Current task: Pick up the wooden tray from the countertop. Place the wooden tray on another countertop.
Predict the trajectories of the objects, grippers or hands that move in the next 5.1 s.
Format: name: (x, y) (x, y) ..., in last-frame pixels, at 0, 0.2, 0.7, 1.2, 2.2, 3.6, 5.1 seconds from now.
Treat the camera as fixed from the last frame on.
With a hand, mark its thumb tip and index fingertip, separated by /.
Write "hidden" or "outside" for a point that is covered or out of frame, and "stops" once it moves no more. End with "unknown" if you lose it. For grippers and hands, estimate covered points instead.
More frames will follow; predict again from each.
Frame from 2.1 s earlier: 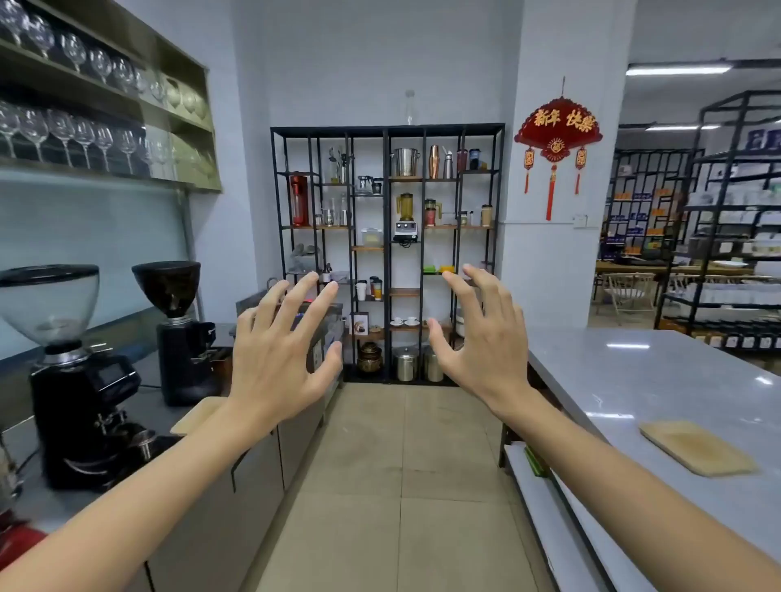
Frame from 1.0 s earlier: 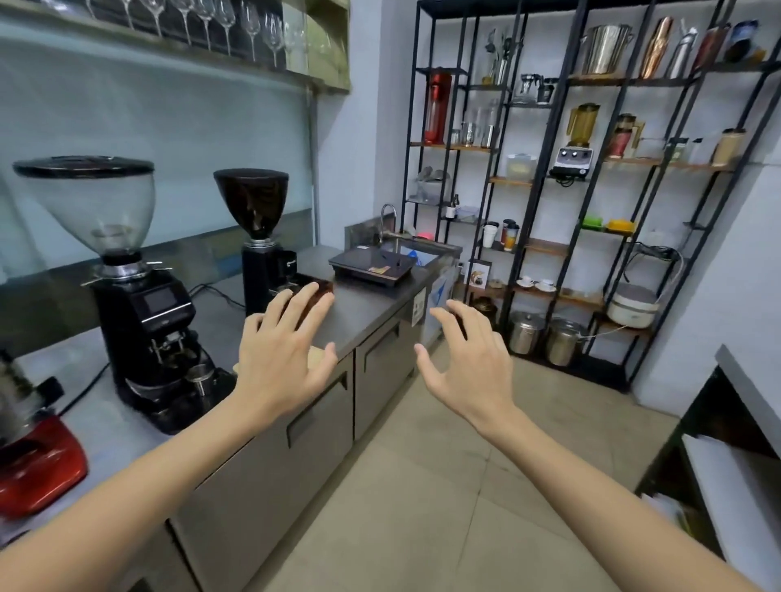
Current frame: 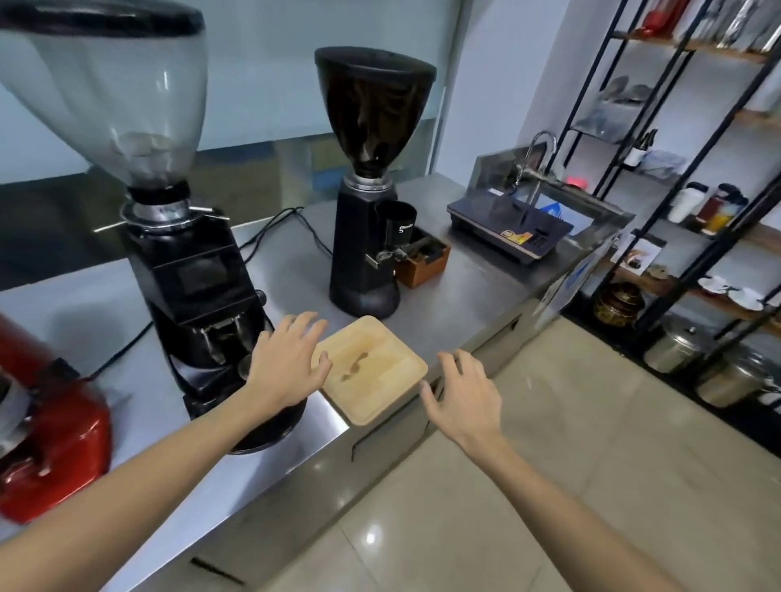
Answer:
large square wooden tray with dark stain: (365, 370) (365, 370) (367, 365) (368, 374) (422, 356) outside hidden
left hand: (324, 357)/(320, 331) (330, 348)/(326, 322) (330, 349)/(313, 345) (328, 352)/(314, 353) (405, 304)/(384, 312) outside unknown
right hand: (424, 385)/(441, 365) (410, 372)/(427, 359) (401, 364)/(419, 347) (399, 369)/(415, 359) (450, 362)/(474, 375) outside unknown

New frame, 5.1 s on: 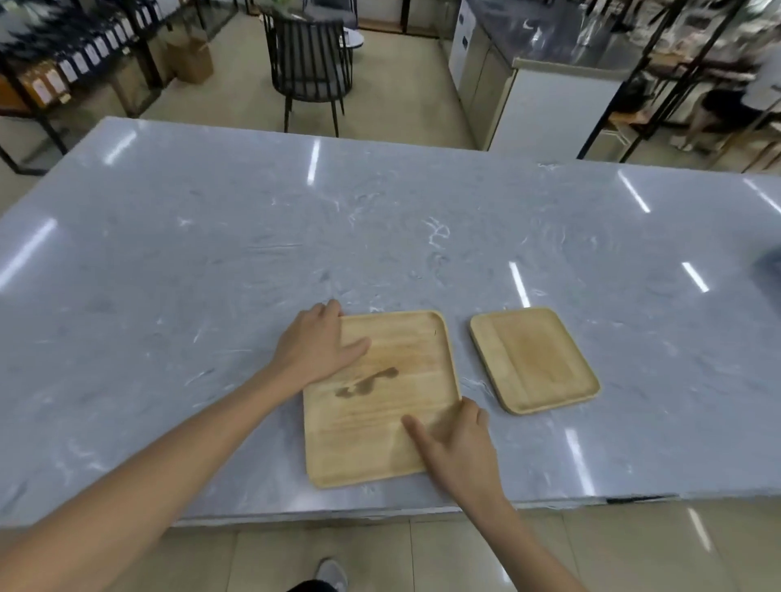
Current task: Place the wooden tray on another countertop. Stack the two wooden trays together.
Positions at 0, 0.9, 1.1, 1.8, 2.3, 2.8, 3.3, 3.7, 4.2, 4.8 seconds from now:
small square wooden tray: (533, 359) (533, 359) (533, 359) (532, 360) (532, 359) (490, 350) (404, 361) (385, 371) stops
left hand: (369, 342)/(339, 322) (373, 330)/(349, 329) (380, 323)/(357, 312) (502, 330)/(475, 320) (508, 321)/(488, 324) (474, 306)/(447, 308) (387, 318)/(363, 317) (376, 326)/(356, 323) (374, 328)/(351, 315) (374, 330)/(350, 313)
right hand: (404, 419)/(449, 412) (403, 396)/(454, 383) (424, 392)/(460, 378) (560, 372)/(591, 353) (549, 376)/(577, 368) (513, 368)/(538, 365) (417, 379)/(457, 381) (392, 387)/(441, 383) (388, 385)/(442, 377) (396, 388)/(447, 360)

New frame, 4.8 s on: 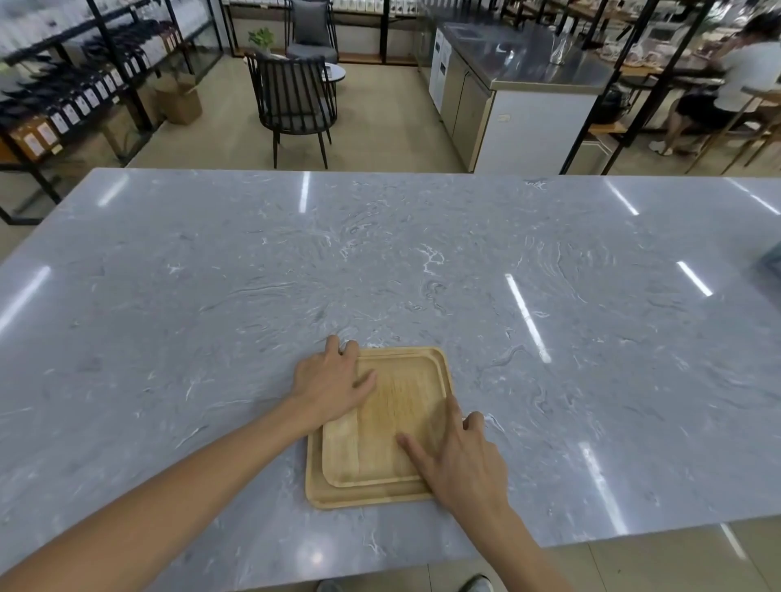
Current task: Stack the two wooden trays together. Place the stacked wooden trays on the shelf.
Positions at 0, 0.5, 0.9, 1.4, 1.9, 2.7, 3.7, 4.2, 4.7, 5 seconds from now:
large square wooden tray with dark stain: (379, 428) (379, 428) (383, 428) (369, 395) (335, 402) outside hidden hidden hidden hidden
small square wooden tray: (386, 419) (385, 420) (388, 417) (372, 382) (333, 390) outside hidden hidden hidden hidden
left hand: (374, 370)/(348, 353) (363, 358)/(338, 341) (370, 359)/(342, 353) (345, 322)/(317, 324) (278, 342)/(261, 341) outside unknown
right hand: (400, 434)/(453, 397) (431, 436)/(469, 431) (429, 434)/(461, 441) (421, 395)/(438, 416) (386, 386)/(406, 392) outside/(108, 589) unknown

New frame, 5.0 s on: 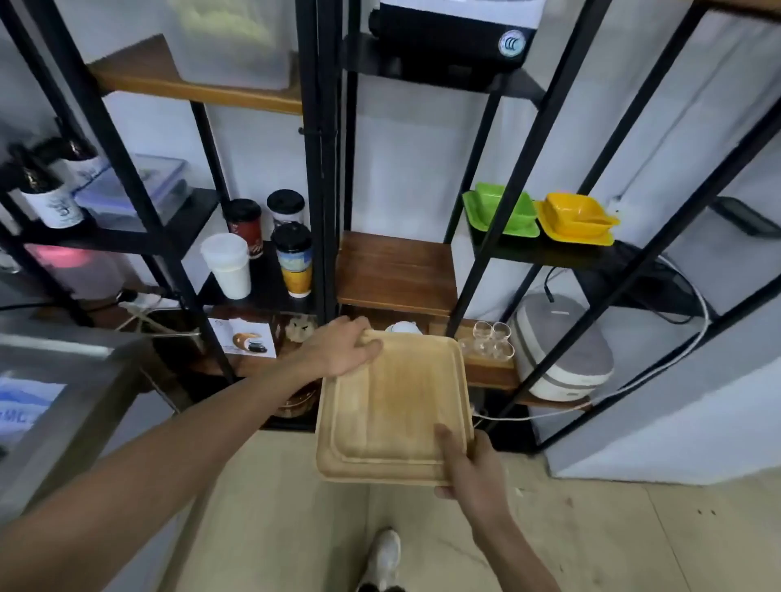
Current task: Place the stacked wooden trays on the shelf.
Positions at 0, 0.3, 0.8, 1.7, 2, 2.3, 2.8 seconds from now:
large square wooden tray with dark stain: (394, 408) (400, 335) (397, 280) (398, 271) stops
small square wooden tray: (399, 398) (405, 328) (403, 274) (403, 265) (402, 266) (401, 263) (400, 259)
left hand: (382, 344)/(365, 344) (395, 284)/(379, 288) (391, 242)/(384, 245) (389, 233)/(381, 235) (389, 234)/(380, 238) (384, 238)/(374, 227) (380, 254)/(366, 235)
right hand: (439, 427)/(447, 438) (438, 348)/(444, 358) (429, 287)/(440, 297) (424, 273)/(440, 288) (425, 273)/(442, 288) (427, 277)/(448, 280) (427, 279)/(442, 276)

